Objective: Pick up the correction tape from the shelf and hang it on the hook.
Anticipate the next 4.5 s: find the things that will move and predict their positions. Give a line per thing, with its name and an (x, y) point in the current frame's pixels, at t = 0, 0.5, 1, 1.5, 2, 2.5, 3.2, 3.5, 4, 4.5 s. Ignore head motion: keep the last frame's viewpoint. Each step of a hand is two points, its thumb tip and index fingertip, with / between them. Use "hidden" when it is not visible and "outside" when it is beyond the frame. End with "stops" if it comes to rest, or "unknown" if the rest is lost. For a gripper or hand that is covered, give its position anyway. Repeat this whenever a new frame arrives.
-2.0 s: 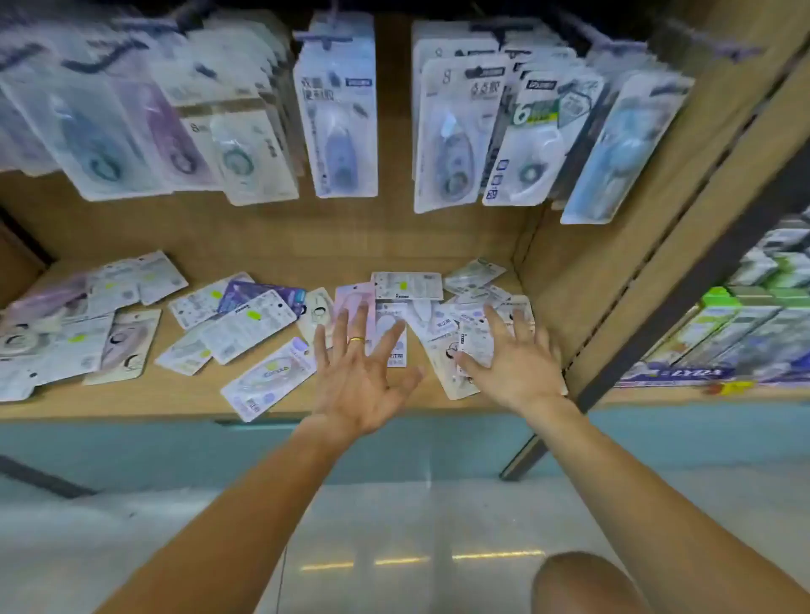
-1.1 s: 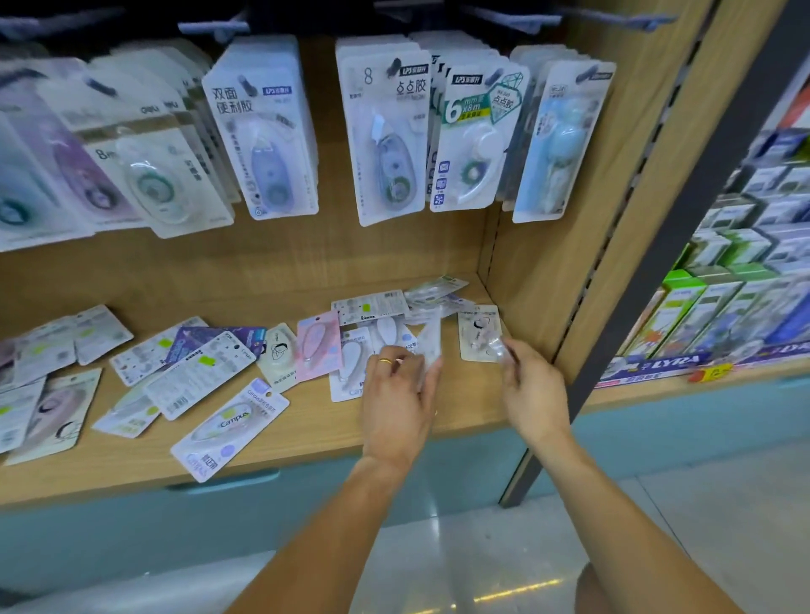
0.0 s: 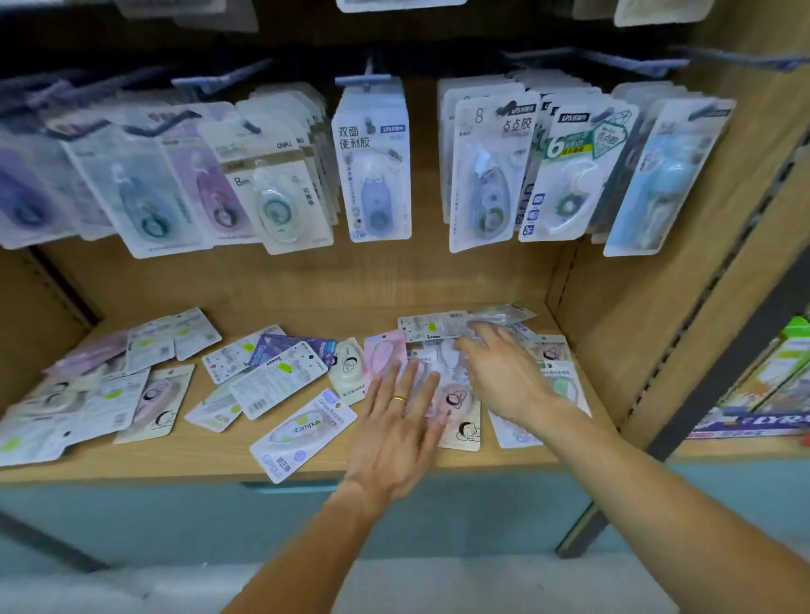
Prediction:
dark purple correction tape pack: (434, 325) (418, 294) (411, 334) (420, 328) stops
green Campus correction tape pack: (278, 379) (278, 379) (285, 367) (193, 374) (270, 405) (269, 402) stops
purple Campus correction tape pack: (302, 434) (302, 434) (302, 434) (301, 412) (321, 395) hidden hidden hidden hidden (325, 395)
yellow and white correction tape pack: (240, 353) (240, 353) (240, 353) (236, 350) (232, 346) (189, 326) (232, 356) stops
pink correction tape pack: hidden hidden hidden (158, 334) (158, 334) (170, 330) (184, 326) (133, 305) (218, 345) (218, 345)
small lilac and white correction tape pack: hidden hidden hidden (148, 339) (148, 339) (148, 339) (148, 339) (156, 336) (169, 332) (173, 340)
left hand: (439, 411)/(428, 375) (421, 410)/(412, 364) (299, 388)/(278, 366) (166, 374)/(182, 387) (194, 385)/(217, 347) (159, 344)/(169, 352) (188, 347)/(176, 337) (98, 339)/(111, 310) (152, 332)/(173, 341) (36, 468)/(42, 419)
right hand: (481, 366)/(462, 341) (448, 313)/(419, 297) (399, 354)/(383, 340) (272, 465)/(285, 420) (261, 454)/(266, 406) (254, 425)/(275, 402) (258, 373)/(278, 351) (258, 375)/(278, 349) (258, 382)/(277, 351) (90, 446)/(84, 387)

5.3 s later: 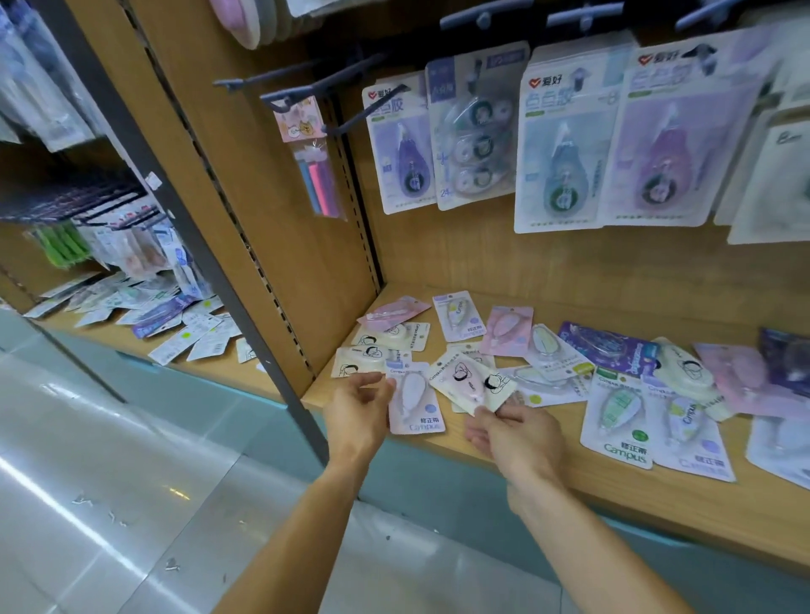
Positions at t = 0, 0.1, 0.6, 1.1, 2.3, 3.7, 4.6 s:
pink correction tape on cream cartoon card: (471, 381) (472, 381) (475, 376) (480, 415) (720, 464) hidden hidden
pink correction tape on cream cartoon card: hidden hidden (420, 389) (407, 405) (656, 432) hidden hidden
pink correction tape on cream cartoon card: hidden hidden hidden hidden outside (794, 515) outside
left hand: (391, 376)/(383, 375) (399, 378)/(389, 371) (430, 398)/(416, 396) (414, 413)/(399, 404) (744, 459)/(694, 422) outside/(795, 492) outside
right hand: (482, 412)/(480, 418) (483, 412)/(481, 418) (460, 443)/(459, 443) (485, 478)/(480, 420) outside outside outside

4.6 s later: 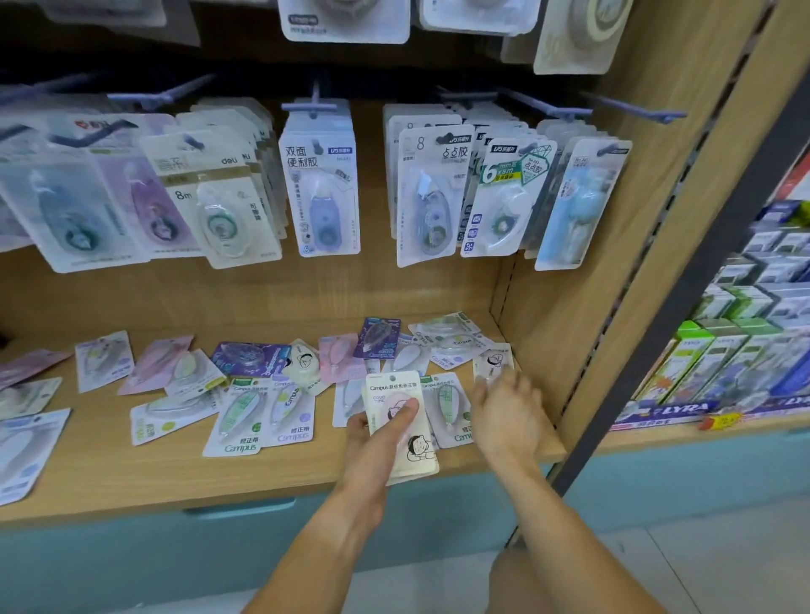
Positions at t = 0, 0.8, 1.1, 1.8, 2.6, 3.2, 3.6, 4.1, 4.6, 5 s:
pink correction tape on cream cartoon card: (401, 424) (318, 410) outside hidden hidden hidden hidden hidden hidden hidden
pink correction tape on cream cartoon card: (494, 365) (358, 413) outside hidden hidden hidden hidden hidden hidden hidden
left hand: (419, 404)/(394, 405) (347, 408)/(342, 404) outside/(24, 264) unknown
right hand: (480, 381)/(506, 377) (372, 421)/(386, 403) (46, 244)/(67, 255) unknown

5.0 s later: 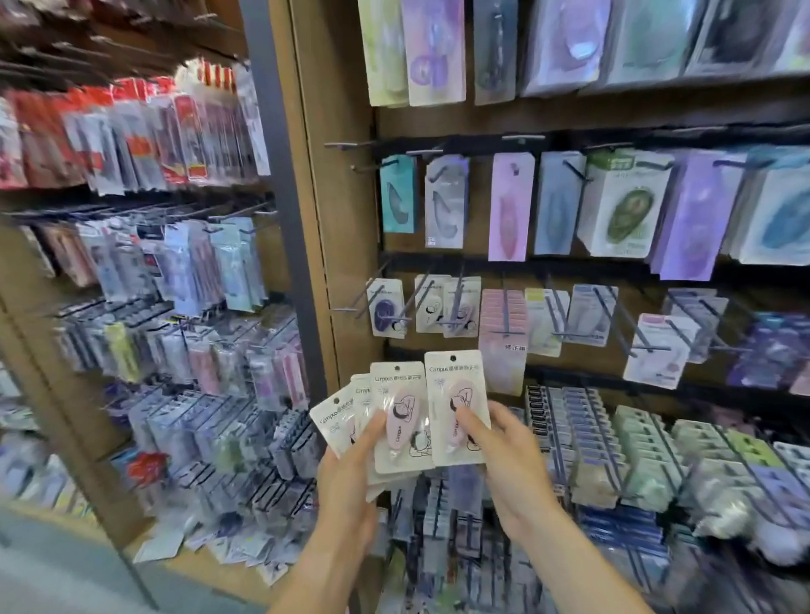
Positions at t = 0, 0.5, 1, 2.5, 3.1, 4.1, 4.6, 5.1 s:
pink correction tape on cream cartoon card: (364, 411) (352, 403) (352, 391) (390, 397) (415, 393) (446, 367) (449, 334) (443, 300)
pink correction tape on cream cartoon card: (342, 428) (334, 417) (335, 407) (349, 399) (379, 389) (386, 389) (403, 383) (438, 383)
pink correction tape on cream cartoon card: (400, 417) (376, 400) (374, 382) (443, 340) (427, 289) (427, 289) (427, 289) hidden
pink correction tape on cream cartoon card: (457, 406) (448, 367) (450, 327) (456, 297) hidden hidden hidden hidden
left hand: (386, 417)/(378, 403) (372, 412)/(371, 399) (371, 402)/(371, 392) (377, 392)/(375, 383) (410, 387)/(408, 381) (385, 381)/(389, 381) (402, 381)/(405, 378) (435, 383)/(425, 362)
right hand: (459, 408)/(456, 399) (451, 371)/(451, 365) (443, 325)/(450, 351) (444, 358)/(452, 367) (419, 407)/(432, 394) (449, 382)/(464, 370) (445, 349)/(450, 356) (453, 373)/(454, 367)

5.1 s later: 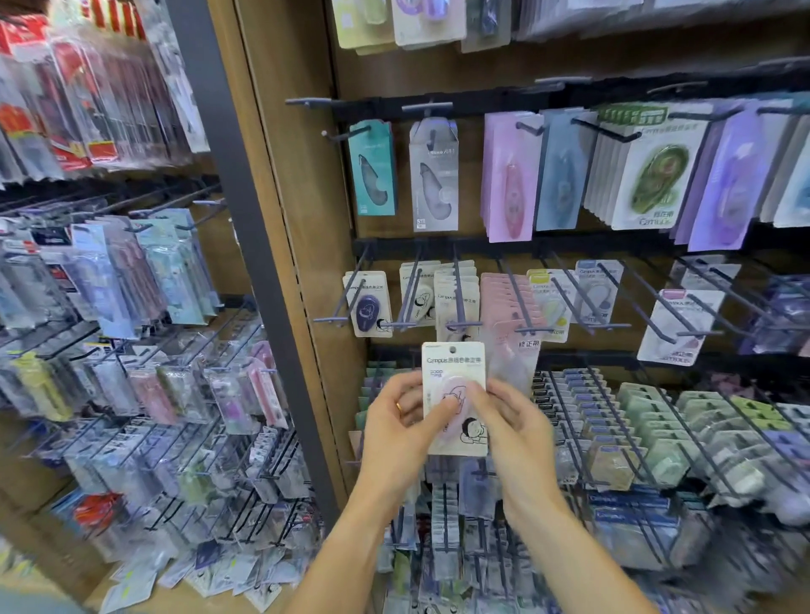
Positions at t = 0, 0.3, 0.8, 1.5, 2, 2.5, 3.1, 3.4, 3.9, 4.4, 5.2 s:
pink correction tape on cream cartoon card: (454, 398) (463, 378) (460, 365) (471, 336) hidden hidden hidden hidden hidden hidden hidden
left hand: (452, 399)/(436, 374) (467, 378)/(440, 342) (457, 380)/(437, 331) (535, 556)/(530, 550) outside outside outside outside outside outside outside
right hand: (475, 387)/(474, 378) (476, 370)/(476, 360) (470, 356)/(470, 352) outside unknown

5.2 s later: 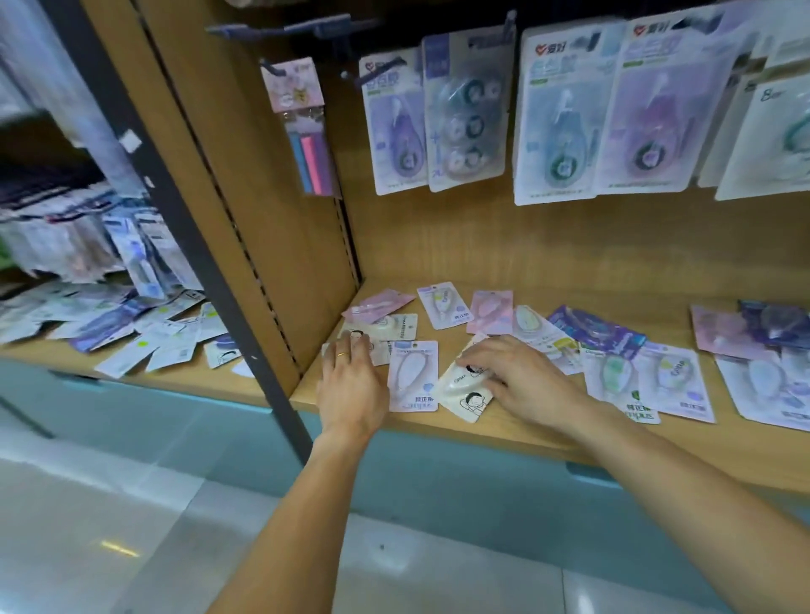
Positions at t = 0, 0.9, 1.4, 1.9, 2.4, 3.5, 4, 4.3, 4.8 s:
white correction tape on cream cartoon card: (468, 380) (512, 356) (512, 356) (512, 356) (516, 343) (731, 416) (719, 413) (667, 428) (669, 457)
white correction tape on cream cartoon card: (386, 329) (409, 343) (418, 386) (410, 356) (461, 362) (644, 400) (650, 401) (604, 405) hidden
white correction tape on cream cartoon card: (354, 353) (376, 346) (384, 362) (385, 348) (437, 377) (631, 428) (632, 421) (587, 423) (590, 442)
left hand: (366, 377)/(359, 342) (414, 368)/(389, 350) (386, 372)/(365, 361) (407, 337)/(431, 352) (479, 361)/(466, 349) (714, 419)/(685, 398) (706, 405)/(684, 389) (671, 423)/(627, 399) (628, 415)/(614, 415)
right hand: (493, 382)/(459, 363) (420, 427)/(427, 377) (434, 440)/(411, 417) (427, 386)/(416, 382) (500, 355)/(546, 337) (716, 403)/(711, 394) (715, 396)/(696, 397) (662, 414)/(649, 416) (659, 447)/(652, 445)

